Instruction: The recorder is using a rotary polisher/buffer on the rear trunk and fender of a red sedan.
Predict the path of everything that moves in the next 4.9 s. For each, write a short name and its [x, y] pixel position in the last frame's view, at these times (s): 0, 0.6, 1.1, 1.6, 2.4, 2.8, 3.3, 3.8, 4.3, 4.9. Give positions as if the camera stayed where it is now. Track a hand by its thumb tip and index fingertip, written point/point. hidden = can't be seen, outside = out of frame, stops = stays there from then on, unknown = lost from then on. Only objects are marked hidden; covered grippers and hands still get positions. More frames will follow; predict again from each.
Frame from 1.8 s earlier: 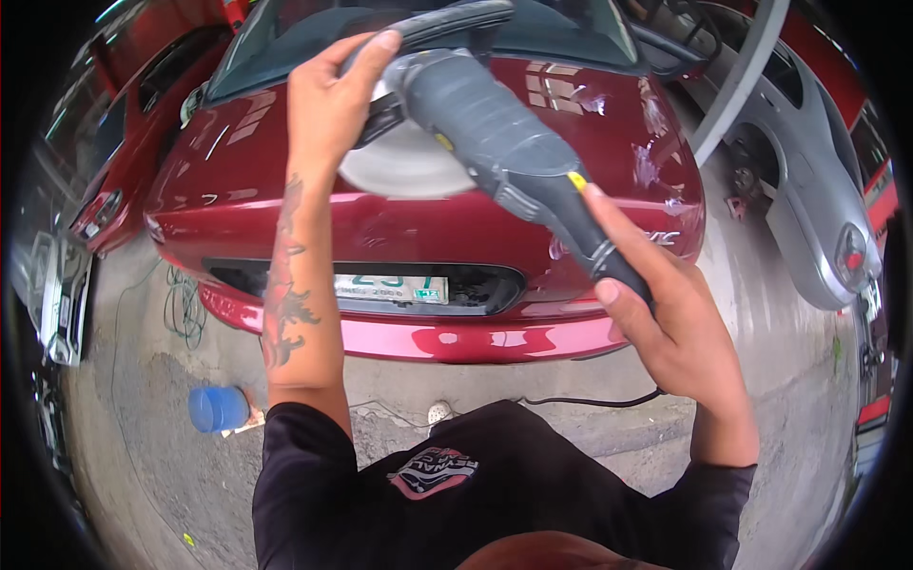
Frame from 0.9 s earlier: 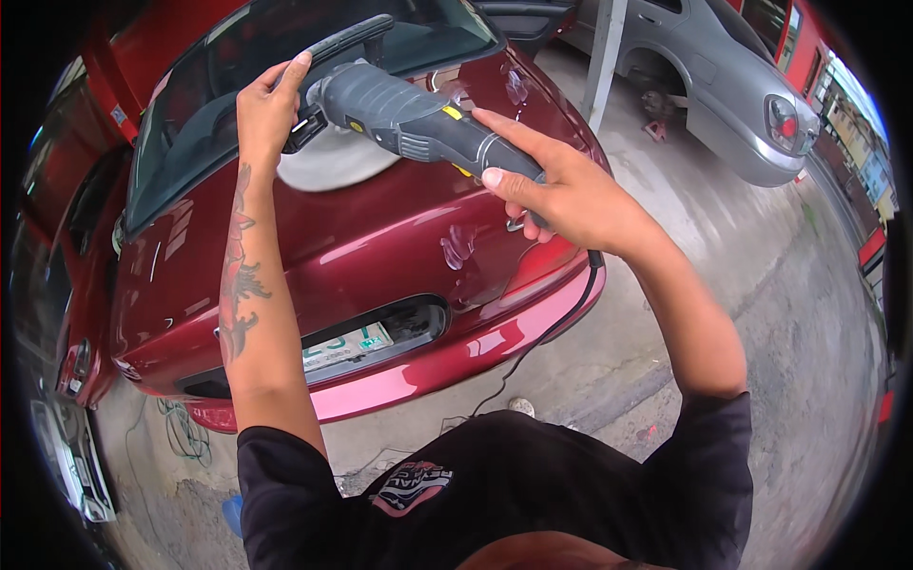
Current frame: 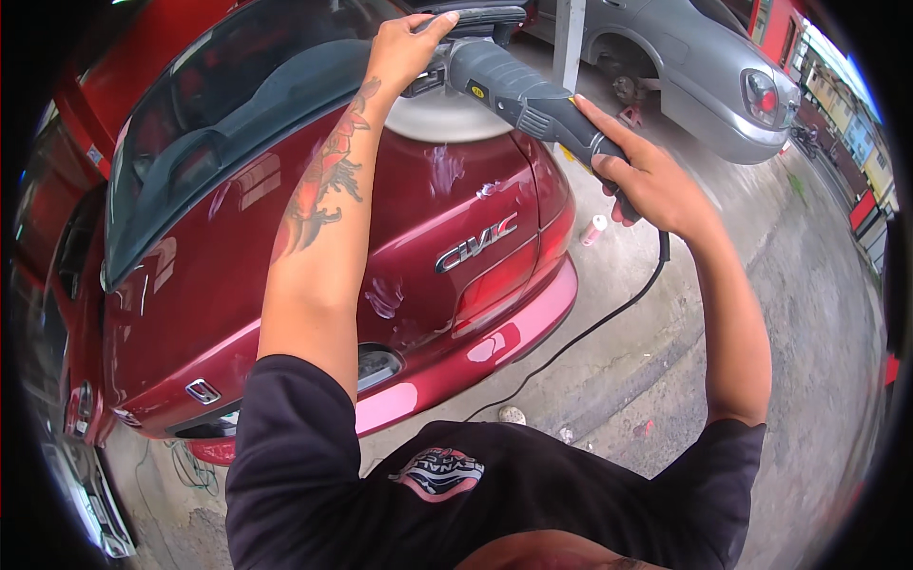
grey corded rotary polisher with white pad: [496, 85] [407, 186] [176, 323] [204, 224] [190, 222] [195, 232] [413, 77] [469, 85] [254, 255] [539, 147]
left hand: [455, 15]/[448, 29] [340, 107]/[353, 123] [110, 308]/[124, 299] [216, 288]/[201, 269] [196, 230]/[237, 202] [268, 270]/[317, 233] [518, 404]/[520, 351] [519, 396]/[523, 355] [298, 353]/[370, 266] [574, 138]/[596, 145]
right hand: [603, 159]/[583, 99] [588, 314]/[586, 216] [276, 397]/[222, 314] [285, 285]/[286, 202] [253, 263]/[250, 189] [281, 264]/[266, 192] [494, 134]/[499, 81] [564, 164]/[566, 97] [420, 364]/[380, 255] [640, 307]/[656, 205]

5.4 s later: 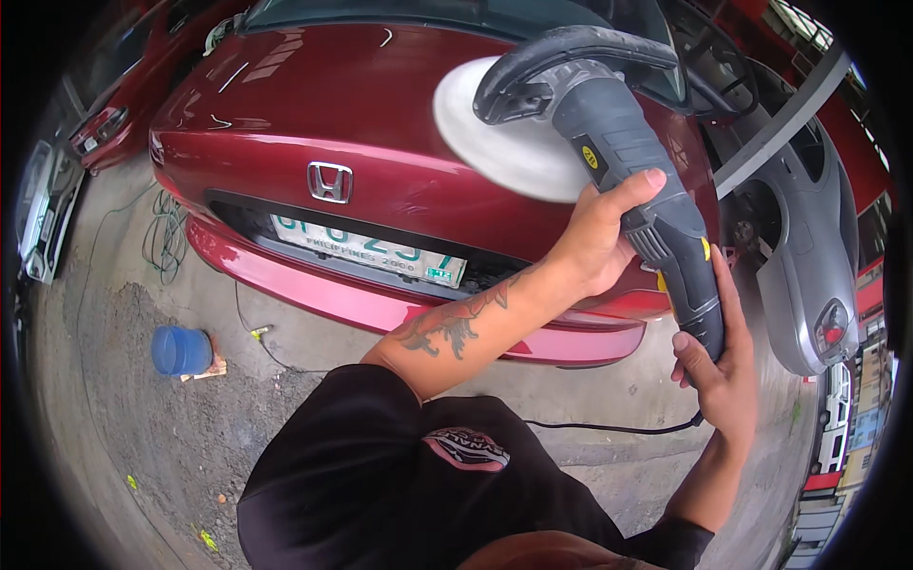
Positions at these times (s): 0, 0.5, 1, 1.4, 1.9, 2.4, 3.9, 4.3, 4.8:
grey corded rotary polisher with white pad: [613, 145] [384, 59] [652, 91] [743, 171] [579, 92] [643, 157] [452, 95] [623, 150] [739, 199]
left hand: [653, 167]/[661, 168] [359, 87]/[449, 77] [577, 371]/[594, 344] [591, 398]/[604, 379] [583, 415]/[593, 398] [587, 366]/[619, 327] [407, 120]/[491, 104] [575, 283]/[625, 297] [614, 438]/[615, 437]
right hand: [678, 340]/[711, 246] [464, 173]/[479, 81] [688, 191]/[710, 149] [754, 254]/[776, 224] [646, 241]/[674, 154] [675, 325]/[719, 235] [555, 293]/[572, 169] [667, 344]/[713, 248] [750, 318]/[775, 275]

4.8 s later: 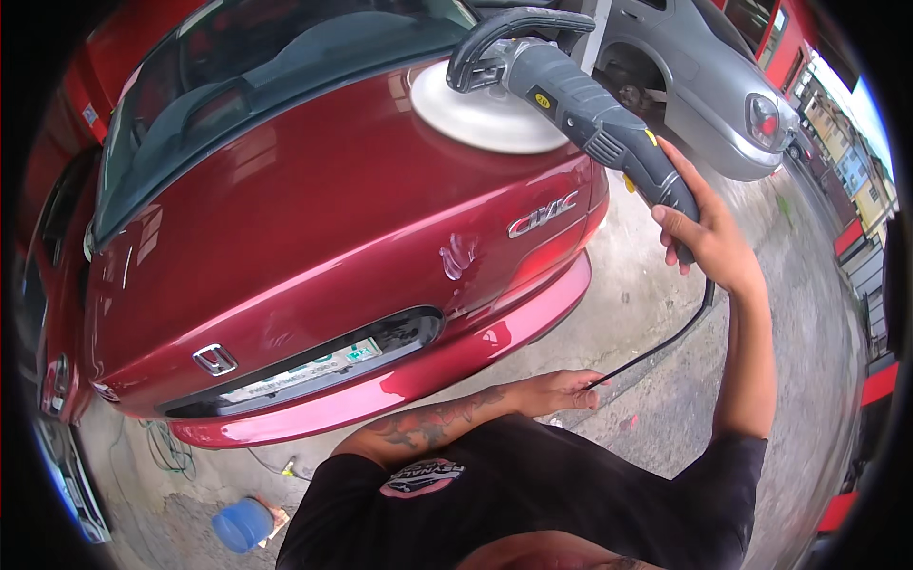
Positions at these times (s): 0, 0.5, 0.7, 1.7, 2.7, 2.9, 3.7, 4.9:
grey corded rotary polisher with white pad: [564, 97] [542, 52] [546, 61] [370, 160] [258, 131] [175, 180] [547, 67] [182, 259]
left hand: [599, 398]/[609, 385] [581, 364]/[594, 333] [577, 369]/[592, 344] [554, 401]/[578, 366] [548, 386]/[557, 341] [512, 390]/[521, 324] [575, 418]/[592, 366] [518, 376]/[537, 365]
right hand: [657, 209]/[659, 141] [593, 117]/[598, 73] [612, 146]/[615, 89] [511, 289]/[490, 170] [371, 171]/[356, 97] [254, 200]/[245, 130] [628, 154]/[632, 93] [316, 287]/[266, 200]

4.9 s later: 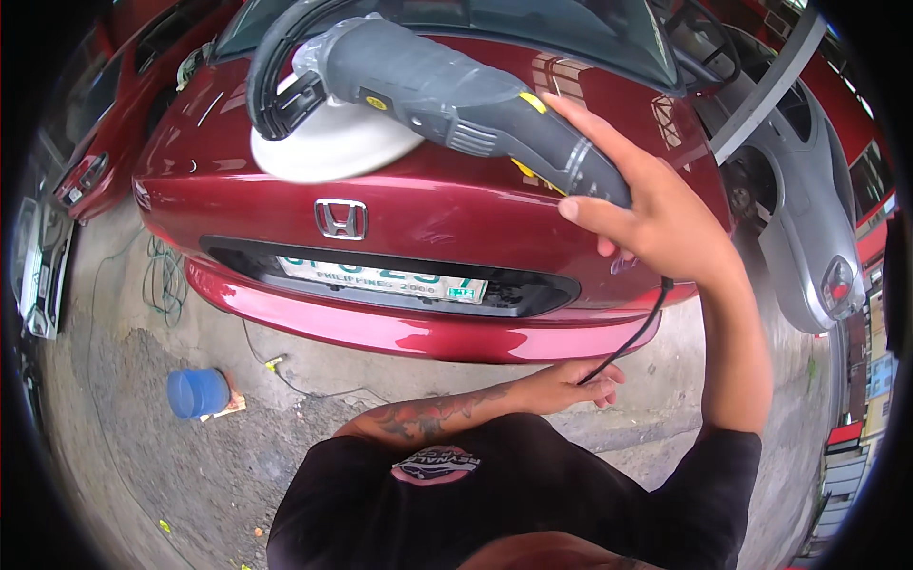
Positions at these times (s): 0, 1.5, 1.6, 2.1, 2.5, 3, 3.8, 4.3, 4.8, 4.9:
grey corded rotary polisher with white pad: [421, 91] [673, 184] [689, 193] [782, 250] [696, 208] [714, 201] [746, 145] [584, 56] [633, 93] [672, 110]
left hand: [611, 379]/[620, 378] [612, 406]/[617, 416] [616, 407]/[619, 419] [640, 442]/[633, 449] [623, 457]/[610, 465] [620, 434]/[612, 444] [647, 395]/[654, 381] [624, 395]/[627, 408] [617, 401]/[617, 415] [621, 402]/[622, 415]
right hand: [574, 210]/[554, 107] [708, 358]/[746, 266] [717, 364]/[756, 276] [781, 377]/[807, 325] [732, 382]/[768, 302] [736, 362]/[769, 289] [759, 209]/[771, 180] [650, 169]/[652, 95] [704, 226]/[708, 149] [727, 235]/[734, 167]

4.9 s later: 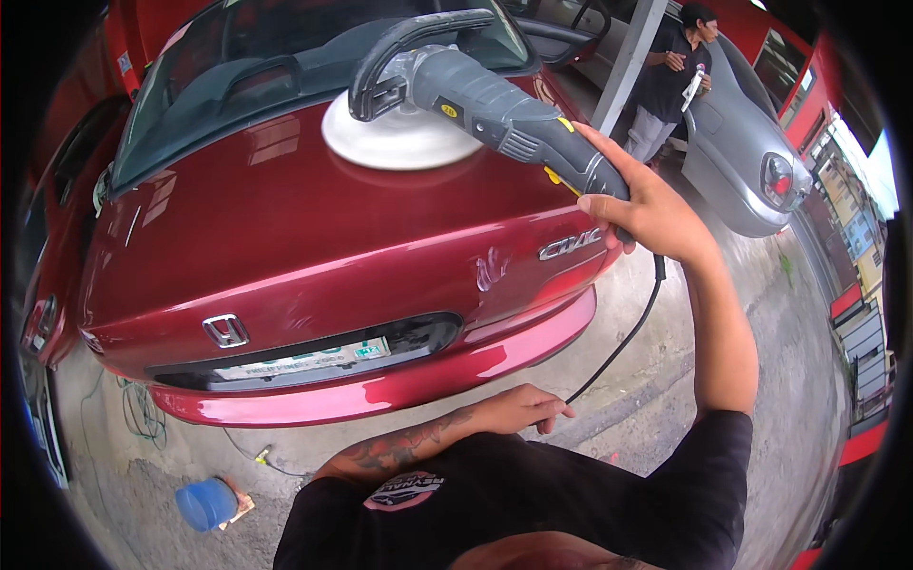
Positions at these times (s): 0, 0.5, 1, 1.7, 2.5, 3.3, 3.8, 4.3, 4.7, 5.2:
grey corded rotary polisher with white pad: [478, 103] [616, 100] [491, 87] [215, 178] [647, 143] [197, 212] [517, 165] [616, 144] [392, 178] [233, 233]
left hand: [561, 402]/[572, 411] [578, 390]/[590, 382] [569, 408]/[579, 414] [518, 403]/[537, 403] [575, 413]/[583, 422] [517, 401]/[533, 403] [551, 419]/[554, 428] [589, 423]/[584, 431] [571, 416]/[563, 429] [519, 398]/[523, 419]
right hand: [588, 205]/[576, 126] [663, 178]/[671, 135] [581, 181]/[580, 113] [342, 234]/[314, 145] [701, 258]/[710, 198] [327, 273]/[293, 180] [638, 321]/[635, 221] [698, 299]/[707, 219] [558, 332]/[536, 210] [405, 325]/[357, 214]

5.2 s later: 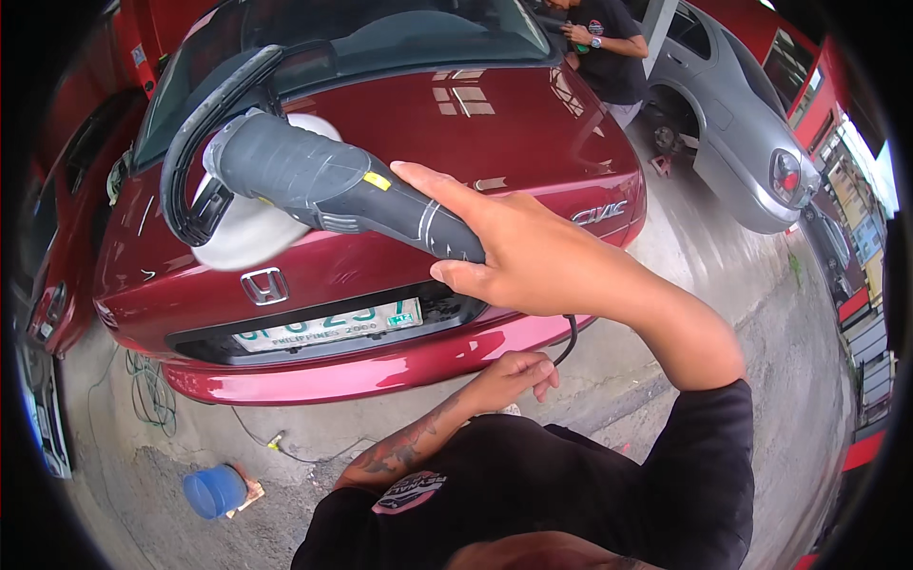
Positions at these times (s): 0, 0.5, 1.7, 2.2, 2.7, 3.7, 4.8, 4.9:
grey corded rotary polisher with white pad: [292, 174] [622, 143] [564, 130] [599, 81] [349, 90] [668, 149] [386, 400] [407, 399]
left hand: [550, 361]/[553, 384] [610, 387]/[607, 403] [587, 377]/[596, 387] [588, 366]/[602, 362] [566, 369]/[579, 376] [683, 189]/[681, 194] [398, 414]/[398, 367] [420, 410]/[418, 365]
right hand: [460, 267]/[415, 164] [690, 275]/[695, 199] [666, 262]/[663, 175] [663, 163]/[662, 114] [462, 159]/[436, 90] [730, 271]/[732, 212] [470, 448]/[472, 427] [482, 452]/[483, 426]

